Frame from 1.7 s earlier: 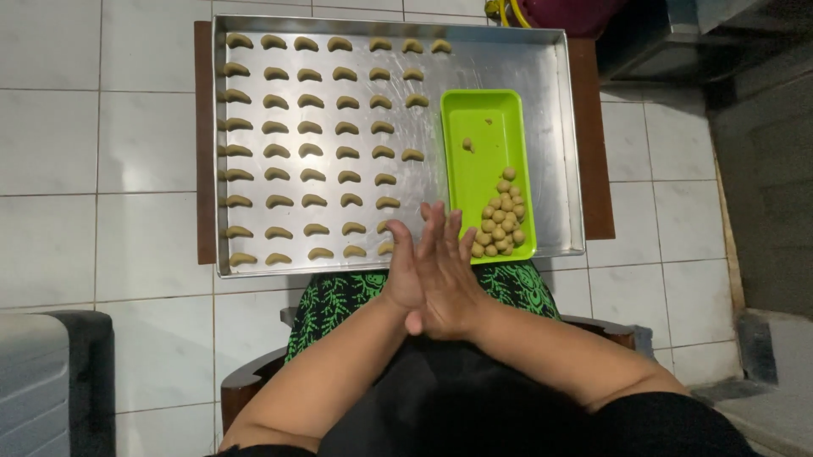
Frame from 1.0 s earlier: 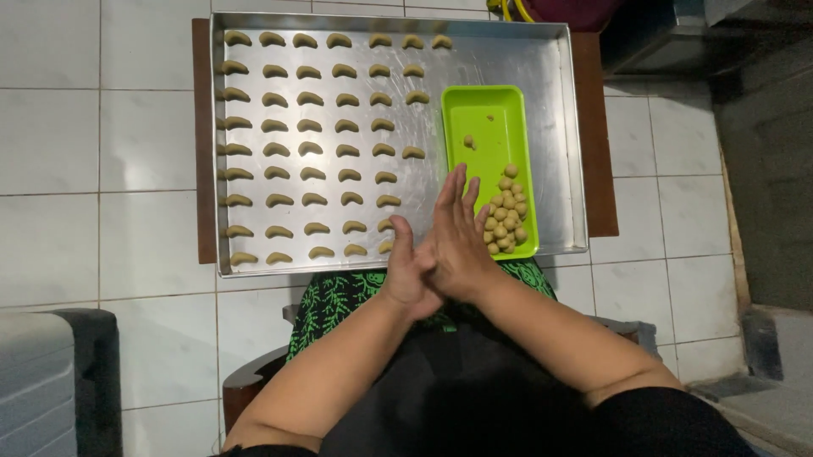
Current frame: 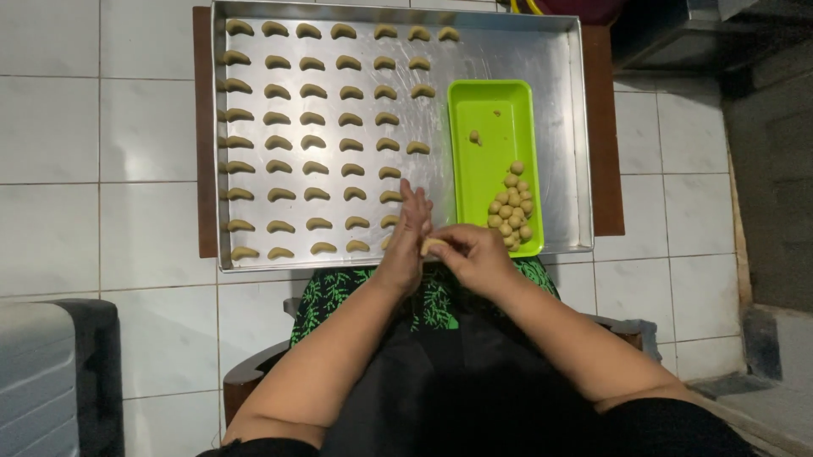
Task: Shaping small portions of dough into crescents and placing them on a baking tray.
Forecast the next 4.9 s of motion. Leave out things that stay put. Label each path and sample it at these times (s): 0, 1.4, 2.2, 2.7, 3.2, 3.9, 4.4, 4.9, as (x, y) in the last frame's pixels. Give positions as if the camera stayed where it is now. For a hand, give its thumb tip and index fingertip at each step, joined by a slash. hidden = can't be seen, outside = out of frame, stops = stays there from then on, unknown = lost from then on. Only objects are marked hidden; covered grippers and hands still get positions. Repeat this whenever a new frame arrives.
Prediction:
left hand: (407, 201)/(400, 180) (361, 191)/(370, 184) (385, 194)/(387, 187) (392, 199)/(392, 192) (388, 196)/(389, 192) (385, 194)/(391, 194) (390, 197)/(396, 197) (389, 197)/(398, 197)
right hand: (428, 246)/(428, 238) (428, 247)/(428, 241) (419, 253)/(425, 232) (445, 212)/(445, 202) (426, 159)/(425, 145) (420, 157)/(423, 139) (468, 214)/(469, 205) (465, 258)/(467, 247)

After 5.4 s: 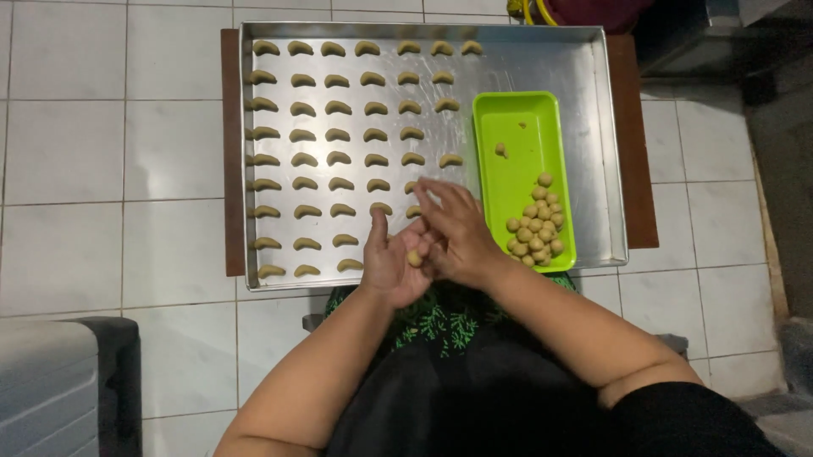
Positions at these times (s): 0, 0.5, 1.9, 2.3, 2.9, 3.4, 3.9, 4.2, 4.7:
dough piece shaped into a crescent: (415, 258) hidden hidden (429, 259) (445, 246) (456, 237) (458, 235) stops
left hand: (370, 207)/(439, 215) (350, 210)/(424, 186) (357, 220)/(446, 210) (353, 208)/(445, 219) (383, 218)/(462, 217) (404, 191)/(482, 190) (411, 188)/(473, 186) (416, 187)/(465, 189) (463, 204)/(471, 209)
right hand: (422, 256)/(413, 191) (374, 351)/(371, 237) (397, 269)/(411, 191) (420, 226)/(431, 169) (425, 258)/(417, 201) (497, 150)/(501, 139) (513, 165)/(512, 164) (509, 182)/(500, 190) (467, 264)/(466, 251)

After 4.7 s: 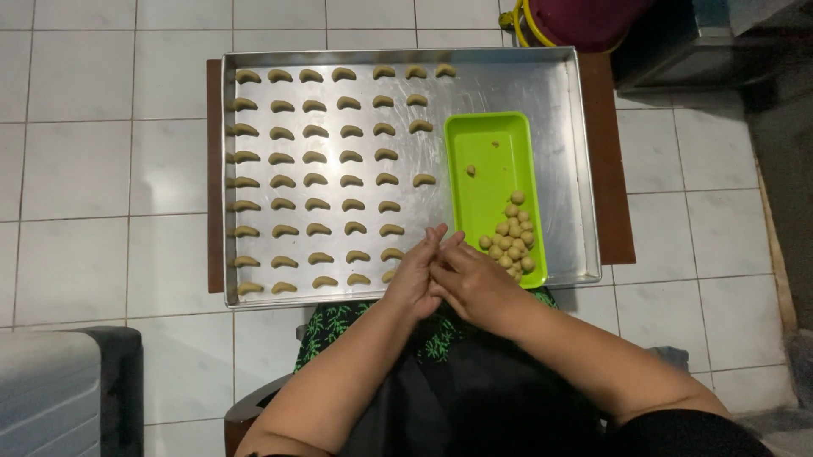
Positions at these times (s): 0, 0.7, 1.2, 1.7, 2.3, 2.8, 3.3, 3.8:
tiny dough crumb: (495, 143) (466, 197) (431, 258) hidden hidden hidden hidden hidden
left hand: (428, 229)/(443, 230) (394, 205)/(447, 207) (395, 220)/(453, 220) (407, 345)/(437, 231) (397, 366)/(436, 244) (385, 260)/(448, 234) (391, 271)/(450, 250) (390, 257)/(470, 247)
right hand: (426, 288)/(426, 275) (491, 164)/(487, 159) (438, 261)/(430, 250) (412, 309)/(436, 233) (402, 347)/(443, 249) (417, 303)/(460, 222) (400, 399)/(421, 277) (416, 312)/(463, 213)

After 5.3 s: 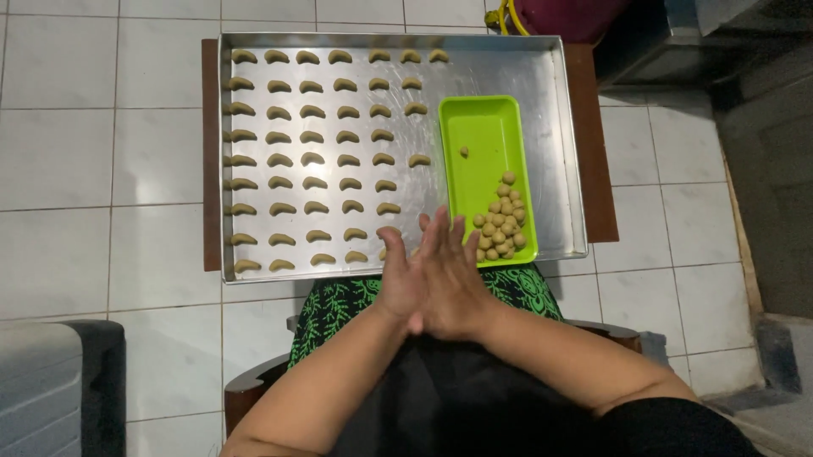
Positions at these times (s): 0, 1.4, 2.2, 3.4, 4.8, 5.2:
dough piece shaped into a crescent: hidden hidden (427, 265) (417, 126) (420, 135) (420, 135)
round dough ball: (508, 176) (508, 176) (508, 176) (508, 176) (418, 268) (409, 260)
left hand: (378, 231)/(449, 208) (375, 217)/(456, 196) (410, 217)/(411, 198) (382, 195)/(386, 191) (387, 212)/(438, 215) (422, 226)/(435, 222)
right hand: (407, 335)/(432, 226) (414, 274)/(445, 184) (427, 270)/(423, 258) (421, 139)/(424, 126) (418, 272)/(412, 255) (423, 271)/(418, 269)

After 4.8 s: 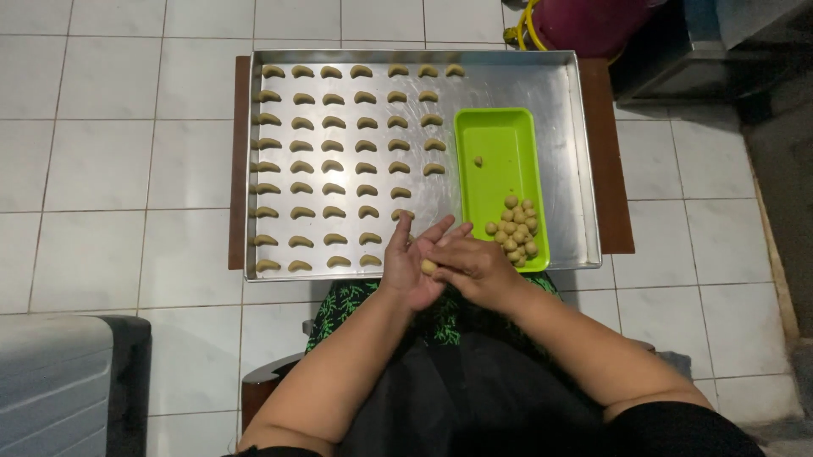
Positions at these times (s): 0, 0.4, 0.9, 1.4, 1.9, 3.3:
round dough ball: (428, 267) (420, 261) (412, 256) hidden hidden hidden
left hand: (401, 215)/(451, 221) (435, 231)/(448, 227) (388, 209)/(426, 209) (386, 198)/(431, 195) (391, 212)/(456, 199) (396, 240)/(462, 226)
right hand: (429, 272)/(423, 255) (434, 272)/(429, 269) (476, 164)/(477, 154) (398, 273)/(396, 202) (430, 261)/(460, 190) (410, 370)/(431, 262)

